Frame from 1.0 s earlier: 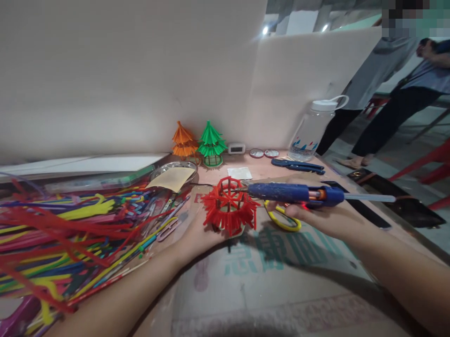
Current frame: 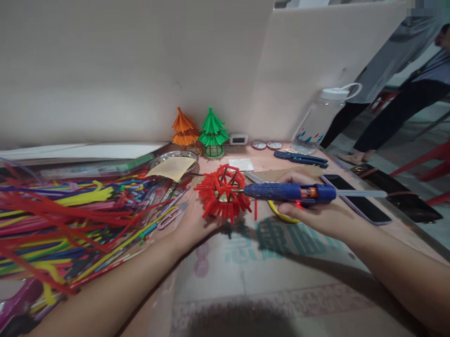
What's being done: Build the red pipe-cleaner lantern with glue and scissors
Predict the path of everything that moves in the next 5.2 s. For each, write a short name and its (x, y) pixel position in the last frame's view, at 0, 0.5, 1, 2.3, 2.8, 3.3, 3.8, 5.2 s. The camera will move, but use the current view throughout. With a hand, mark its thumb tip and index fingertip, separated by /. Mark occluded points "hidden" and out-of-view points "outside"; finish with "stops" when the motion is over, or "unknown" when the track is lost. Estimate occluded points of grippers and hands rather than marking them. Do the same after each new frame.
blue hot glue gun: (290, 193) (290, 193) (291, 193) (311, 182) (308, 183) (307, 182) (308, 182) (294, 158)
left hand: (225, 215)/(226, 200) (225, 215)/(226, 201) (224, 214)/(226, 201) (229, 212)/(229, 197) (229, 214)/(230, 197) (228, 213)/(229, 195) (229, 213)/(230, 196) (234, 221)/(232, 197)
right hand: (271, 208)/(277, 199) (271, 212)/(277, 200) (270, 212)/(278, 202) (278, 194)/(279, 188) (274, 195)/(280, 187) (276, 195)/(282, 188) (275, 194)/(280, 187) (271, 163)/(271, 166)

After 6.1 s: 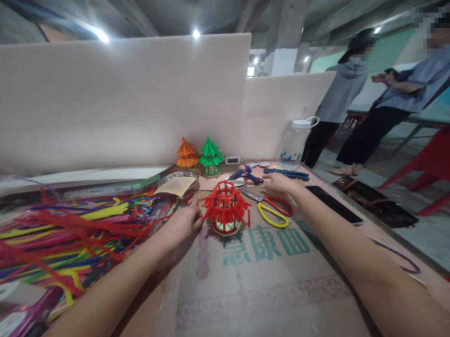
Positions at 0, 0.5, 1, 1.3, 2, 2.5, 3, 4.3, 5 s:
left hand: (202, 218)/(201, 221) (212, 189)/(218, 187) (220, 194)/(225, 190) (225, 194)/(225, 189) (224, 204)/(223, 189) (223, 192)/(223, 194) (225, 204)/(223, 190) (225, 205)/(224, 204) (224, 206)/(224, 206)

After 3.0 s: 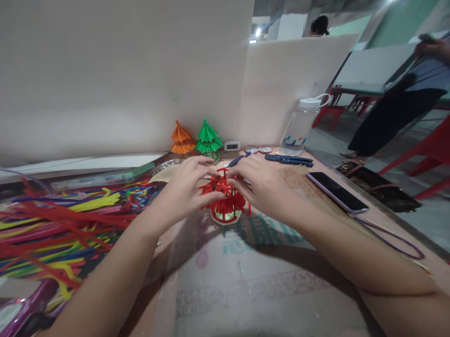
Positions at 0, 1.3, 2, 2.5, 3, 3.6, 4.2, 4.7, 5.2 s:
left hand: (224, 193)/(223, 178) (225, 194)/(224, 193) (224, 195)/(224, 195) (221, 187)/(223, 179) (225, 188)/(224, 187) (220, 186)/(223, 180) (218, 189)/(222, 190) (220, 199)/(218, 163) (224, 198)/(224, 162)
right hand: (230, 178)/(230, 182) (237, 175)/(233, 173) (231, 196)/(229, 205) (228, 194)/(224, 200) (228, 195)/(225, 199) (229, 194)/(225, 201) (233, 197)/(228, 202) (238, 183)/(230, 185) (233, 185)/(221, 188)

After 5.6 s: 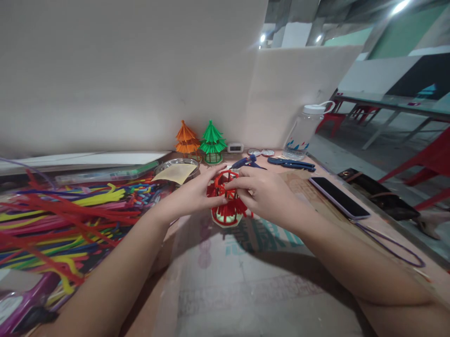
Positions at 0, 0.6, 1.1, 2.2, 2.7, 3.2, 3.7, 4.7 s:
red pipe-cleaner lantern: (227, 198) (228, 198) (227, 199) (226, 206) (226, 210) (228, 202) (229, 201) (224, 199)
left hand: (232, 199)/(235, 167) (222, 199)/(222, 165) (208, 224)/(209, 197) (216, 220)/(223, 213) (217, 216)/(223, 204) (218, 219)/(219, 212) (223, 221)/(220, 211) (188, 195)/(188, 193)
right hand: (237, 188)/(226, 189) (249, 169)/(250, 170) (252, 202)/(243, 191) (243, 211)/(234, 205) (242, 219)/(234, 215) (244, 209)/(235, 208) (243, 208)/(234, 204) (238, 205)/(229, 198)

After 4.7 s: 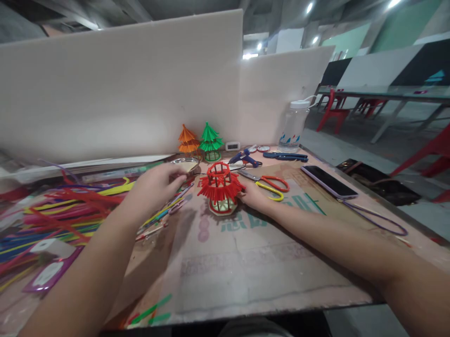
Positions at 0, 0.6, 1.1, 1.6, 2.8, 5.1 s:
left hand: (186, 178)/(187, 179) (214, 169)/(221, 167) (213, 170)/(218, 172) (215, 173)/(219, 175) (220, 174)/(226, 172) unknown
right hand: (233, 193)/(225, 187) (237, 190)/(229, 188) (237, 190)/(230, 188) (238, 191)/(229, 188) (237, 190)/(228, 187) (239, 192)/(233, 192)

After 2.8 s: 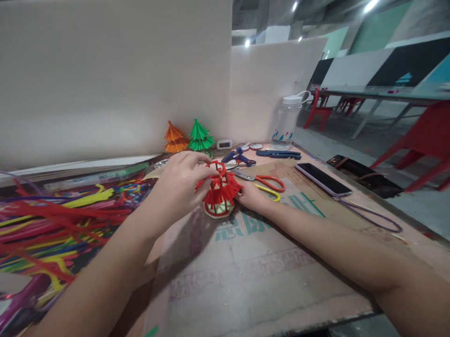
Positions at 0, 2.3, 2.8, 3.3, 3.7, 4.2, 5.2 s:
smartphone in purple case with strap: (323, 179) (323, 179) (323, 179) (323, 179) (323, 179) (323, 179) (313, 173)
right hand: (231, 192)/(222, 190) (234, 194)/(227, 194) (234, 194)/(228, 196) (231, 193)/(221, 189) (231, 193)/(220, 189) (230, 192)/(219, 186) (308, 179)/(319, 164)

